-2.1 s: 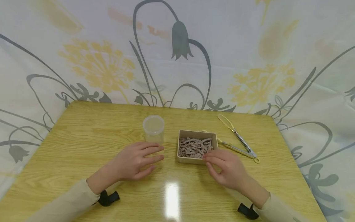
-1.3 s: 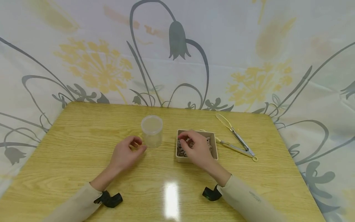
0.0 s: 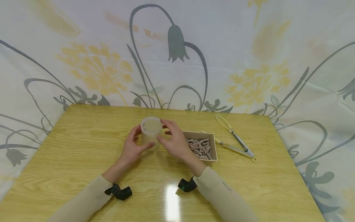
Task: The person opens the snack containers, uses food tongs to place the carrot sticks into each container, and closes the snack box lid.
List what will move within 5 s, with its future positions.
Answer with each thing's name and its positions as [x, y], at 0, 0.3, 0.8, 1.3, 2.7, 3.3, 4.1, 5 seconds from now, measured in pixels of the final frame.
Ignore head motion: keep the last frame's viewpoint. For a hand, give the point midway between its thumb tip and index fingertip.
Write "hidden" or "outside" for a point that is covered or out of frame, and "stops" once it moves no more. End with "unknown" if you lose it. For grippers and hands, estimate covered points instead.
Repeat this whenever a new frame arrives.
clear plastic jar: [152, 136] [152, 137] [152, 142] [152, 145] [152, 146] [150, 147] [150, 148] [142, 140]
round clear plastic lid: [151, 126] [154, 127] [162, 135] [164, 139] [164, 141] stops
left hand: [151, 133] [153, 135] [157, 141] [159, 145] [158, 146] [157, 146] [156, 147] [145, 140]
right hand: [160, 127] [161, 128] [162, 132] [163, 137] [162, 137] [162, 137] [161, 140] [160, 143]

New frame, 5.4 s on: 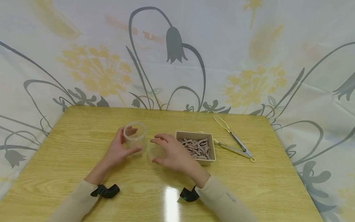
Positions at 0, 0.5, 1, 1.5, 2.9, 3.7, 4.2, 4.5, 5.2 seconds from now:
clear plastic jar: [135, 137] [134, 136] [134, 136] [137, 135] [143, 135] [145, 134] [147, 135] [149, 134] [151, 133]
round clear plastic lid: [157, 150] [150, 152] [144, 162] [148, 162] [151, 161] stops
left hand: [139, 137] [137, 135] [137, 135] [141, 135] [147, 132] [149, 132] [152, 132] [153, 131] [155, 130]
right hand: [153, 150] [148, 150] [142, 159] [148, 159] [167, 137] [233, 124] [231, 134] [231, 136] [230, 139]

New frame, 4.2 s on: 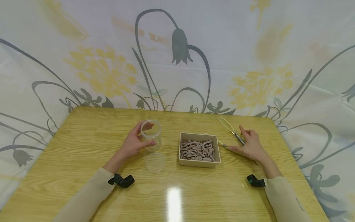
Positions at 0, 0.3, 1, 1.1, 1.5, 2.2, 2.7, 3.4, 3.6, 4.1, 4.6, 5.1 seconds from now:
clear plastic jar: [151, 136] [153, 135] [155, 134] [155, 134] [155, 134] [155, 134] [157, 135] [159, 136] stops
yellow-tipped metal tongs: [234, 142] [234, 142] [233, 142] [233, 140] [233, 138] [235, 134] [228, 142] [222, 145] [221, 142] [220, 144] [218, 144] [220, 140]
left hand: [156, 133] [157, 132] [159, 131] [159, 131] [158, 131] [158, 130] [160, 131] [163, 132] stops
right hand: [236, 135] [236, 138] [235, 140] [235, 140] [235, 139] [236, 135] [229, 141] [221, 143] [220, 140] [218, 143] [218, 145] [221, 140]

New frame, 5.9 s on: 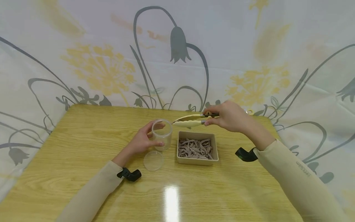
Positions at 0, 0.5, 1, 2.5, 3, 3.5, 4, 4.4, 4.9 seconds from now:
yellow-tipped metal tongs: [205, 119] [186, 117] [177, 116] [216, 125] [215, 137] [212, 139] [215, 141] [210, 141] [210, 143]
bunch of purplish snack sticks: [175, 123] [159, 127] [160, 132] [163, 146] stops
right hand: [204, 121] [185, 119] [178, 121] [215, 126] [215, 136] [211, 138] [214, 140] [209, 141] [208, 143]

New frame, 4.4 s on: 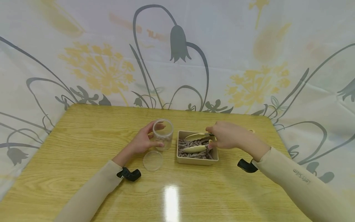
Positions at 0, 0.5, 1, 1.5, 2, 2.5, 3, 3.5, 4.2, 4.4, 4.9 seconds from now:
yellow-tipped metal tongs: [210, 141] [210, 142] [212, 137] [217, 133] [214, 123] [198, 114] [185, 115] [189, 125] [187, 123] [187, 123] [192, 120]
bunch of purplish snack sticks: hidden [189, 145] [189, 139] [191, 136] [190, 127] [174, 120] [159, 119] [164, 128] [163, 127] [163, 128] [164, 142]
right hand: [209, 140] [208, 143] [213, 138] [219, 134] [215, 124] [200, 116] [187, 117] [190, 126] [188, 124] [188, 124] [193, 120]

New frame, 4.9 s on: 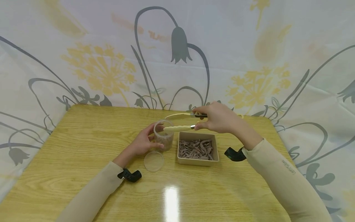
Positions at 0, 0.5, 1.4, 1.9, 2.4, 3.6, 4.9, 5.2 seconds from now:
yellow-tipped metal tongs: [193, 121] [211, 123] [219, 138] [216, 142] [215, 142] [226, 128] [198, 112] [193, 112]
bunch of purplish snack sticks: hidden hidden hidden hidden [192, 149] [194, 136] [168, 123] [164, 123]
left hand: [166, 135] [166, 135] [167, 129] stops
right hand: [194, 121] [212, 123] [219, 137] [215, 142] [215, 141] [226, 129] [198, 112] [194, 113]

